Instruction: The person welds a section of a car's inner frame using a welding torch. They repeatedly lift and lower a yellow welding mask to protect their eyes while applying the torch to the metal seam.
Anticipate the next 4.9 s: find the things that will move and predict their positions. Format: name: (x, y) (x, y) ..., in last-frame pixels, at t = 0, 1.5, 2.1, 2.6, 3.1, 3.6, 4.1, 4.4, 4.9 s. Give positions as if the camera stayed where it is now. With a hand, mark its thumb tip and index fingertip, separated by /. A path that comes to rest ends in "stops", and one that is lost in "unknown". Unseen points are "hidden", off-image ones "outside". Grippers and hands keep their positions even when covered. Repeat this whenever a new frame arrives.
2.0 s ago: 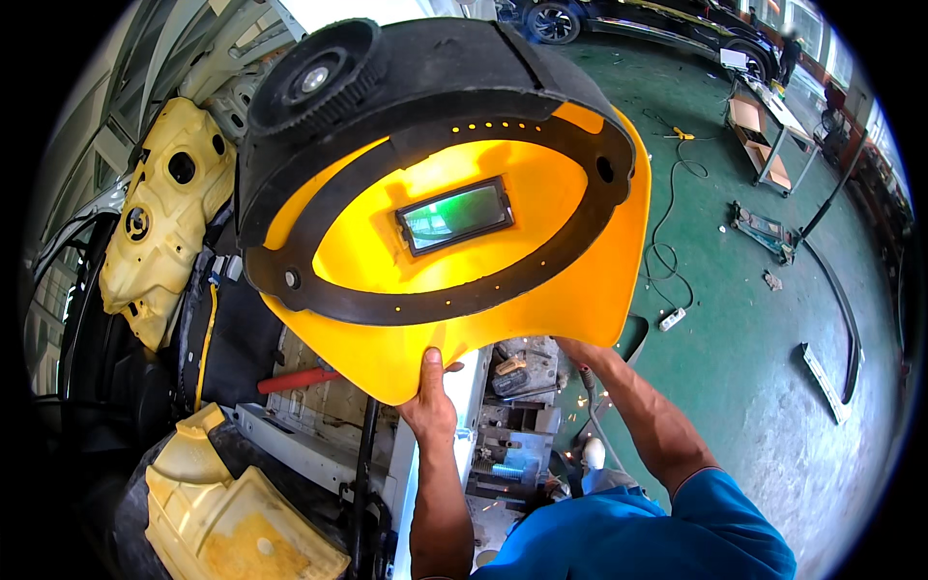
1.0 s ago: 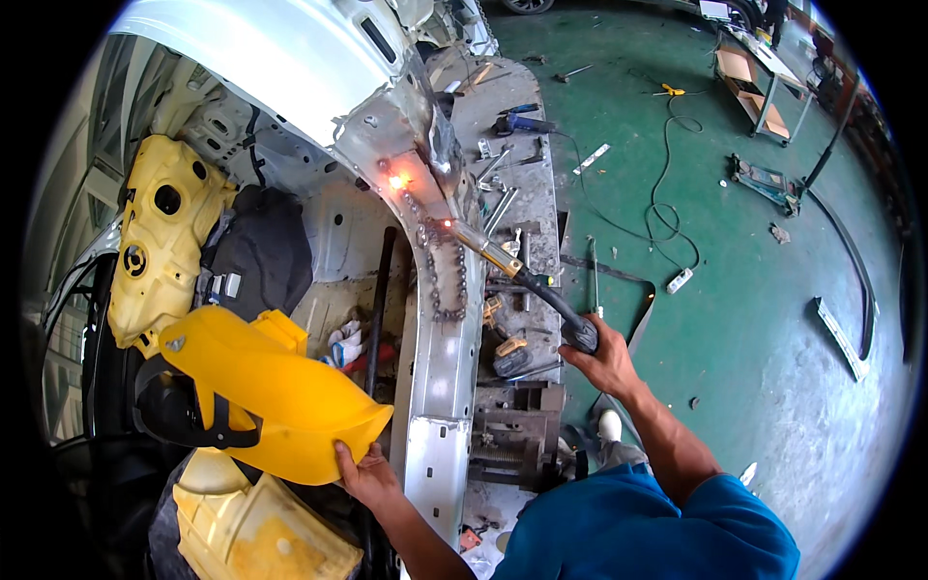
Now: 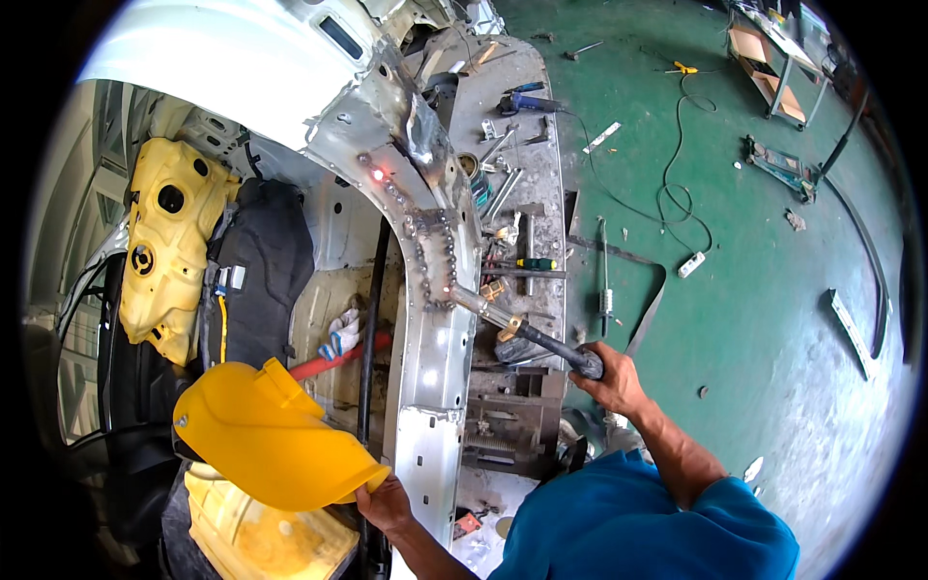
yellow welding mask: (276, 435) (289, 418) (295, 412) (295, 408) (300, 410) (290, 365) (416, 255) (437, 300) (397, 262)
welding torch with black handle: (539, 336) (528, 313) (529, 305) (505, 234) (483, 213) (479, 219) hidden hidden hidden
left hand: (353, 481)/(351, 462) (359, 471)/(352, 447) (358, 464)/(346, 443) (358, 462)/(347, 440) (358, 463)/(345, 441) (360, 437)/(333, 423) (403, 371)/(362, 352) (397, 370)/(356, 352) (386, 373)/(348, 355)
right hand: (575, 375)/(584, 352) (565, 355)/(571, 319) (565, 351)/(571, 318) (532, 293)/(544, 263) (514, 276)/(526, 254) (510, 281)/(525, 263) unknown

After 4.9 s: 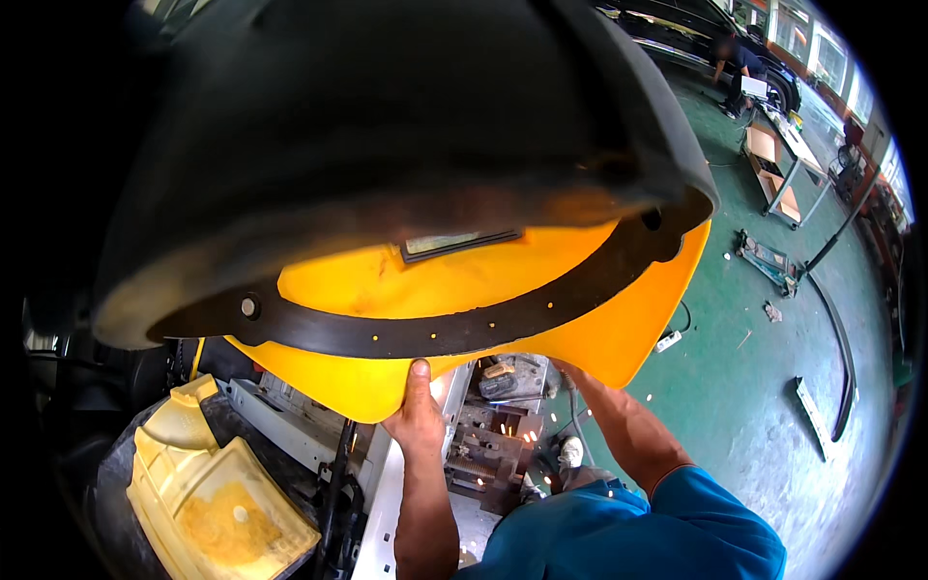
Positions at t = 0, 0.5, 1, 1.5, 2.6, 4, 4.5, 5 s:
yellow welding mask: (457, 268) (450, 255) (447, 248) (449, 248) (321, 305) (309, 364) (318, 364) (396, 270)
welding torch with black handle: hidden hidden hidden hidden (542, 289) (518, 259) (509, 256) hidden
left hand: (420, 367)/(384, 343) (421, 364)/(385, 340) (418, 365)/(383, 341) (419, 364)/(384, 342) (358, 402)/(337, 375) (359, 436)/(341, 416) (366, 437)/(345, 415) (396, 387)/(361, 364)

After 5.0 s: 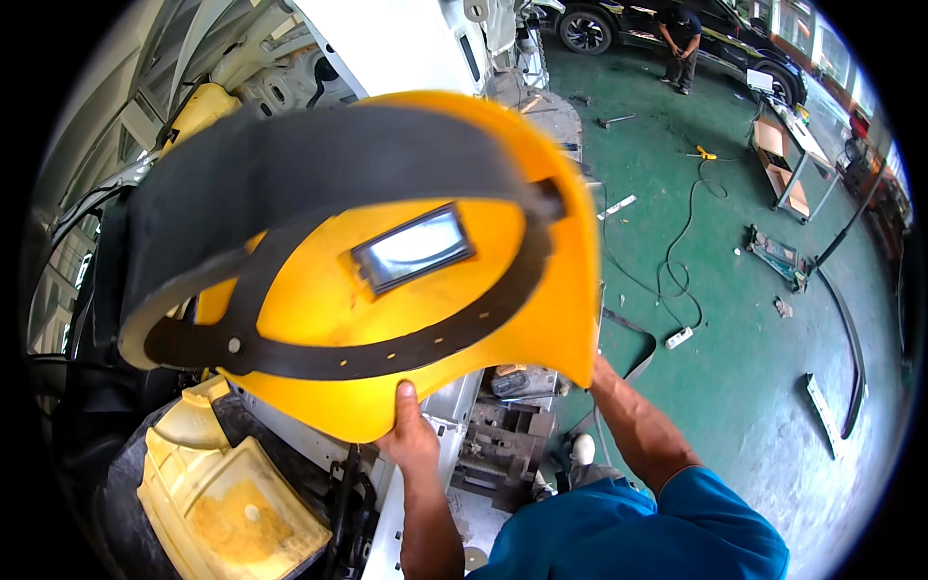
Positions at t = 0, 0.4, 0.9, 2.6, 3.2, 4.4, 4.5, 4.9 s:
yellow welding mask: (406, 268) (465, 259) (445, 238) (315, 371) (322, 371) (326, 369) (325, 368) (323, 343)
welding torch with black handle: hidden hidden hidden (537, 274) (521, 239) stops
left hand: (407, 385)/(372, 363) (437, 362)/(397, 339) (427, 368)/(392, 346) (368, 439)/(362, 418) (375, 437)/(363, 415) (377, 437)/(359, 417) (378, 437)/(359, 416) (383, 425)/(354, 407)
right hand: (541, 313)/(555, 295) (532, 316)/(536, 296) (534, 321)/(542, 303) (558, 333)/(570, 302) (540, 303)/(552, 282) (536, 304)/(548, 294) stops

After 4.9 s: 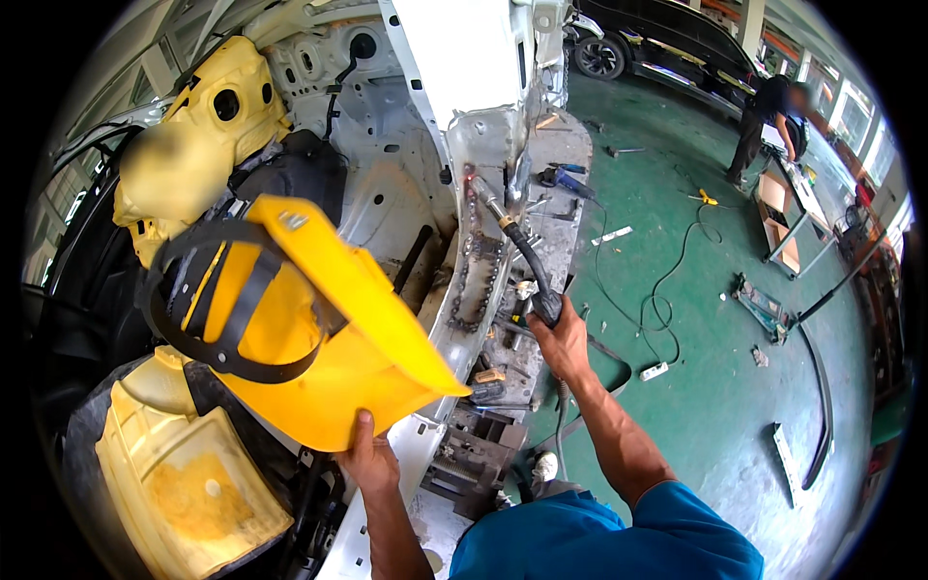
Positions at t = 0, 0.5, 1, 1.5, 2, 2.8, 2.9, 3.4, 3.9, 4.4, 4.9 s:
yellow welding mask: (316, 322) (469, 230) (474, 224) (471, 225) (468, 226) (473, 230) (473, 229) (475, 228) stops
left hand: (366, 416)/(337, 393) (424, 356)/(386, 328) (430, 348)/(395, 319) unknown

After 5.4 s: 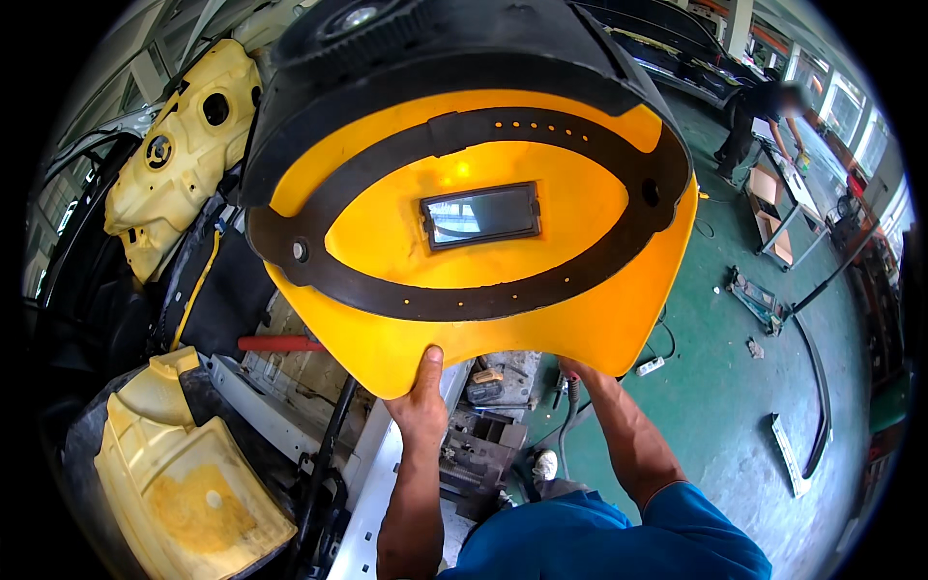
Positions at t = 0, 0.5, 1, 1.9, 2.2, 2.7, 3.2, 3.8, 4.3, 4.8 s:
yellow welding mask: (476, 229) (473, 228) (476, 229) (458, 231) (315, 288) (310, 303) (302, 326) (268, 337) (281, 337) (314, 334)
welding torch with black handle: hidden hidden hidden hidden (536, 253) (534, 249) (574, 347) (557, 417) (552, 440) (543, 456)
left hand: (434, 353)/(394, 325) (432, 353)/(393, 327) (434, 353)/(396, 326) (424, 356)/(387, 330) (357, 384)/(324, 361) (351, 392)/(318, 374) (347, 406)/(337, 385) (318, 413)/(319, 401) (328, 410)/(318, 397) (343, 406)/(334, 394)
right hand: (555, 319)/(550, 304) (557, 318)/(551, 304) (559, 320)/(553, 306) (548, 329)/(557, 312) (544, 321)/(559, 308) (543, 317)/(557, 303) (585, 397)/(595, 376) (590, 432)/(594, 406) (595, 441)/(589, 420) (588, 455)/(584, 436)

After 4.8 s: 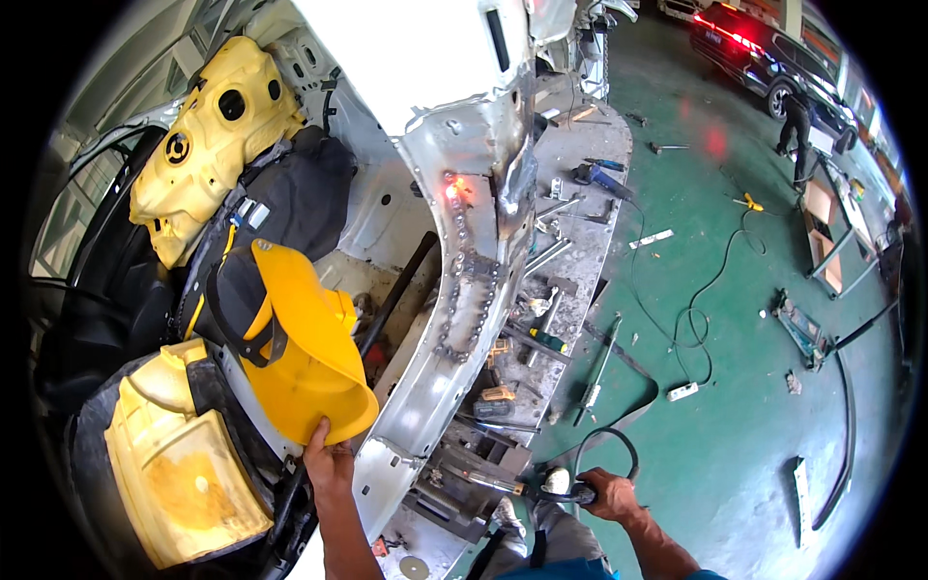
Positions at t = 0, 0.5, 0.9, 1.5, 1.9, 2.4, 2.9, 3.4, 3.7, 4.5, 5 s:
welding torch with black handle: (534, 493) (558, 465) (646, 344) (567, 308) (552, 316) (545, 278) (543, 266) stops
left hand: (323, 420)/(318, 405) (332, 407)/(333, 396) (337, 400)/(342, 392) (322, 417)/(323, 406) (320, 423)/(320, 406) (328, 419)/(326, 399) (333, 418)/(325, 397) stops
right hand: (582, 500)/(582, 480) (575, 498)/(588, 473) (616, 471)/(639, 432) (578, 408)/(598, 359) (565, 401)/(586, 356) (554, 373)/(570, 354) (553, 364)/(569, 347) (546, 369)/(564, 352) (542, 368)/(560, 349) (552, 367)/(573, 352) (556, 366)/(575, 353)

